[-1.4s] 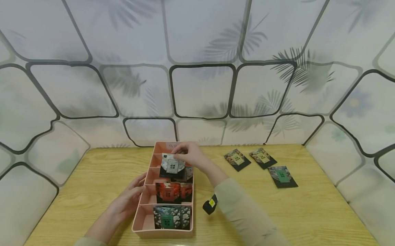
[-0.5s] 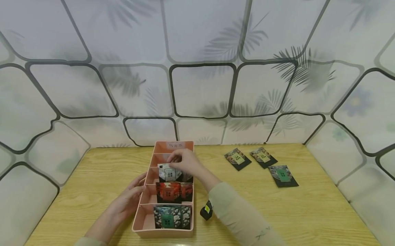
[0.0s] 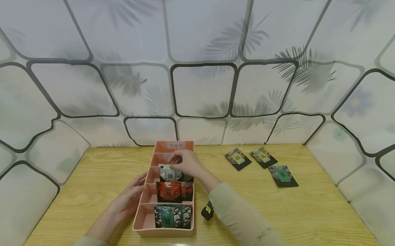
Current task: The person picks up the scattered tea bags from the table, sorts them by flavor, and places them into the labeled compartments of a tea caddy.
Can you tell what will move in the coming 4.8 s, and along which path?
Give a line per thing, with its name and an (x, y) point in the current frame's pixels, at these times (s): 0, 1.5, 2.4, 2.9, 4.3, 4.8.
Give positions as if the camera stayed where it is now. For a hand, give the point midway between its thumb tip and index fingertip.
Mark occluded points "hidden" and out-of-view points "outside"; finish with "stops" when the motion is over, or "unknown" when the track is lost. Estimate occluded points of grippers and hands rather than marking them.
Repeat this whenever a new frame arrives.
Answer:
right hand: (169, 164) (193, 150) (225, 145) (245, 145) (284, 164) (280, 166)

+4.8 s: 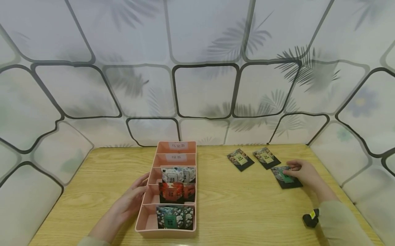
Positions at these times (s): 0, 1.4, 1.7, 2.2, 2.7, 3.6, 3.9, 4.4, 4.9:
green and black tea bag: (286, 177) (284, 175) (278, 170) (261, 159) (237, 153) (198, 151) (190, 150) (183, 152) (185, 157)
right hand: (284, 167) (285, 163) (280, 157) (264, 147) (241, 142) (204, 140) (195, 139) (189, 144) (189, 148)

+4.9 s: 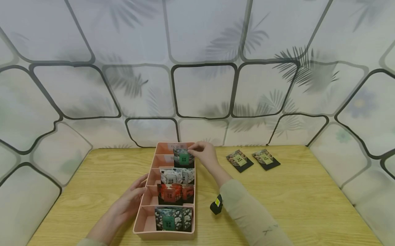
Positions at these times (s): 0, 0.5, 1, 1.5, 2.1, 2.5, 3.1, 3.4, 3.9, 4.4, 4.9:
right hand: (189, 150) (187, 152) (188, 153) (191, 149) (205, 144) (213, 144) (233, 144) (239, 146) (243, 152) (241, 154) (240, 154)

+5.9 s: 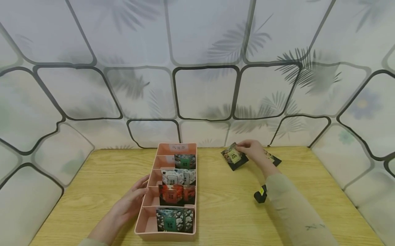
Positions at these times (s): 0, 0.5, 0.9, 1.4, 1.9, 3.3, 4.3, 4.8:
yellow and black tea bag: (235, 156) (221, 149) (211, 144) (201, 138) (191, 136) (185, 148) stops
right hand: (236, 147) (225, 141) (217, 136) (208, 130) (198, 130) (193, 145) (194, 144) (200, 142)

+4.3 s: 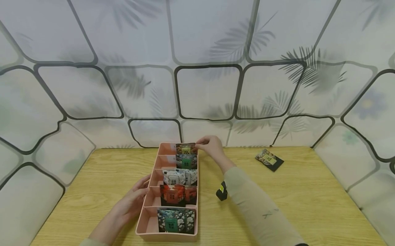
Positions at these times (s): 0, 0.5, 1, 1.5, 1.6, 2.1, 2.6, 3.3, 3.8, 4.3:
right hand: (196, 144) (202, 142) (213, 139) (229, 138) (232, 138) (247, 140) (263, 144) (273, 149) (273, 153) (269, 154)

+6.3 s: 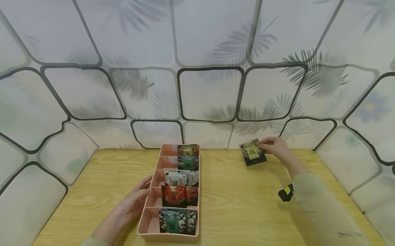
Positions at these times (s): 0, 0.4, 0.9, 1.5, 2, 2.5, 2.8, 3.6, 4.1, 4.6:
yellow and black tea bag: (253, 152) (240, 149) (222, 142) (198, 138) (188, 139) (183, 146) (182, 147) (181, 151) stops
right hand: (258, 144) (246, 140) (230, 136) (207, 133) (196, 135) (191, 141) (190, 144) stops

